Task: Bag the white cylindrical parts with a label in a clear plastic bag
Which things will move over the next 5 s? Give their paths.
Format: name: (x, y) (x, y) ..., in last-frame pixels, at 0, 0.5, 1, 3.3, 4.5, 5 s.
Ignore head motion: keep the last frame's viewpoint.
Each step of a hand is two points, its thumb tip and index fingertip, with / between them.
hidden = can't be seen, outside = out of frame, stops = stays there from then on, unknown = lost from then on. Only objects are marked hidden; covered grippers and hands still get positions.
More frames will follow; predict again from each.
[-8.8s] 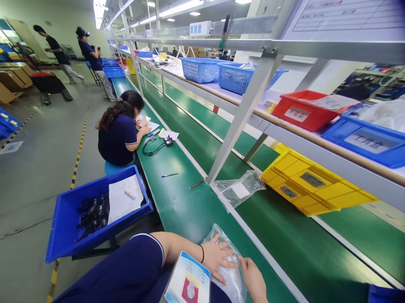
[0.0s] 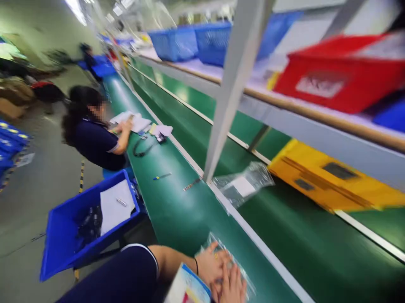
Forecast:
clear bag full of thin white rings: (227, 268) (222, 270) (218, 278) (223, 265) hidden hidden
left hand: (222, 286)/(231, 269) (225, 282)/(234, 266) (221, 289)/(231, 269) (224, 292)/(239, 298) unknown

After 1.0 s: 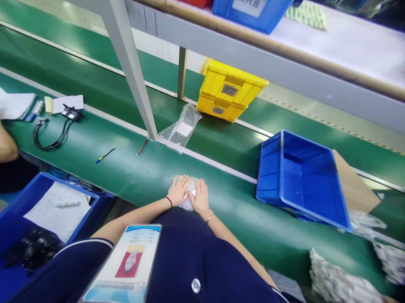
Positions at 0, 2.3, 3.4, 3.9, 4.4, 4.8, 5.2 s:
clear zip bag: (366, 224) (366, 224) hidden hidden (361, 186) (272, 194) (237, 188)
left hand: (190, 195)/(192, 182) (193, 197)/(201, 193) unknown
right hand: (188, 195)/(195, 183) (196, 176)/(199, 177) unknown

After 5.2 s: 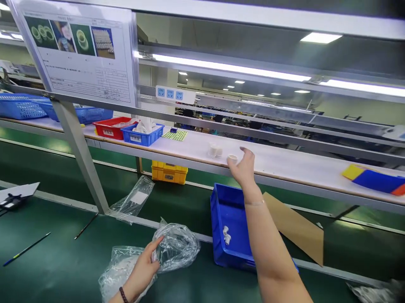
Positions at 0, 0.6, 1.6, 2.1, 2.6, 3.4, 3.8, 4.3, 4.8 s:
clear zip bag: (177, 247) (164, 242) (157, 238) (146, 261) (171, 260) (197, 259) (201, 256) (205, 259) (197, 281)
bunch of white cylindrical parts: (219, 153) (213, 152) (164, 267) hidden hidden (194, 258) (196, 257) (198, 260) hidden
bunch of small white cylindrical parts: (227, 236) (227, 236) hidden hidden hidden (224, 233) (219, 234) (235, 227) (186, 281)
left hand: (153, 267)/(161, 238) (145, 257)/(155, 231) (153, 269)/(163, 239) outside/(153, 288) unknown
right hand: (230, 161)/(240, 149) (204, 146)/(218, 134) (159, 259)/(155, 263) unknown

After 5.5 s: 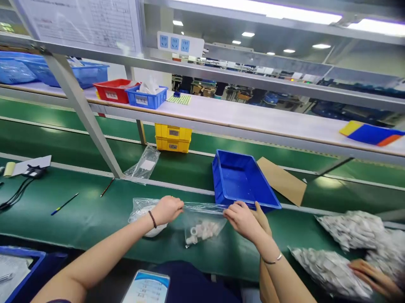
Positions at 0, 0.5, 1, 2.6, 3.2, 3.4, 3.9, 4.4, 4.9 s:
clear zip bag: (204, 224) (205, 218) (200, 218) (192, 212) stops
bunch of small white cylindrical parts: (201, 232) (197, 221) (193, 228) hidden (191, 226) stops
stack of yellow bins: (173, 138) (173, 138) (173, 138) (171, 130) (179, 142) (184, 150) (189, 146) (197, 144) (199, 146)
small white paper label: (173, 146) (173, 146) (173, 146) (173, 146) (180, 161) (180, 166) (181, 179) stops
left hand: (183, 211)/(179, 209) (191, 201)/(192, 204) (184, 191)/(185, 192) (126, 203)/(119, 203) (128, 204)/(120, 202) (127, 201)/(119, 202) (163, 167)/(160, 157) (184, 162)/(180, 154) (184, 164)/(180, 154)
right hand: (226, 212)/(226, 215) (239, 220)/(238, 221) (224, 201)/(229, 204) (172, 141)/(172, 140) (181, 160)/(182, 157) (186, 171)/(188, 171) (190, 177)/(193, 176) unknown

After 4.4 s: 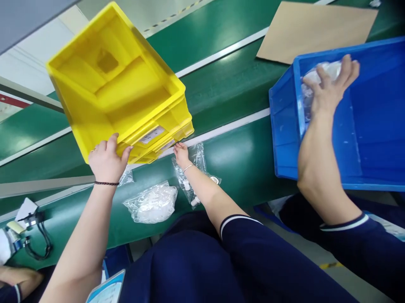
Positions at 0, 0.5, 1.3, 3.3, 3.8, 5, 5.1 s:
stack of yellow bins: (123, 91) (139, 106) (125, 99) (120, 98) (116, 103) (101, 119) (91, 128)
small white paper label: (164, 148) (167, 145) (167, 145) hidden (171, 147) (168, 156) (167, 158)
left hand: (130, 147)/(115, 134) (134, 148)/(114, 136) (130, 149)/(114, 137) (127, 149)/(113, 136) (126, 149)/(113, 137) (126, 155)/(109, 137) (133, 162)/(115, 143)

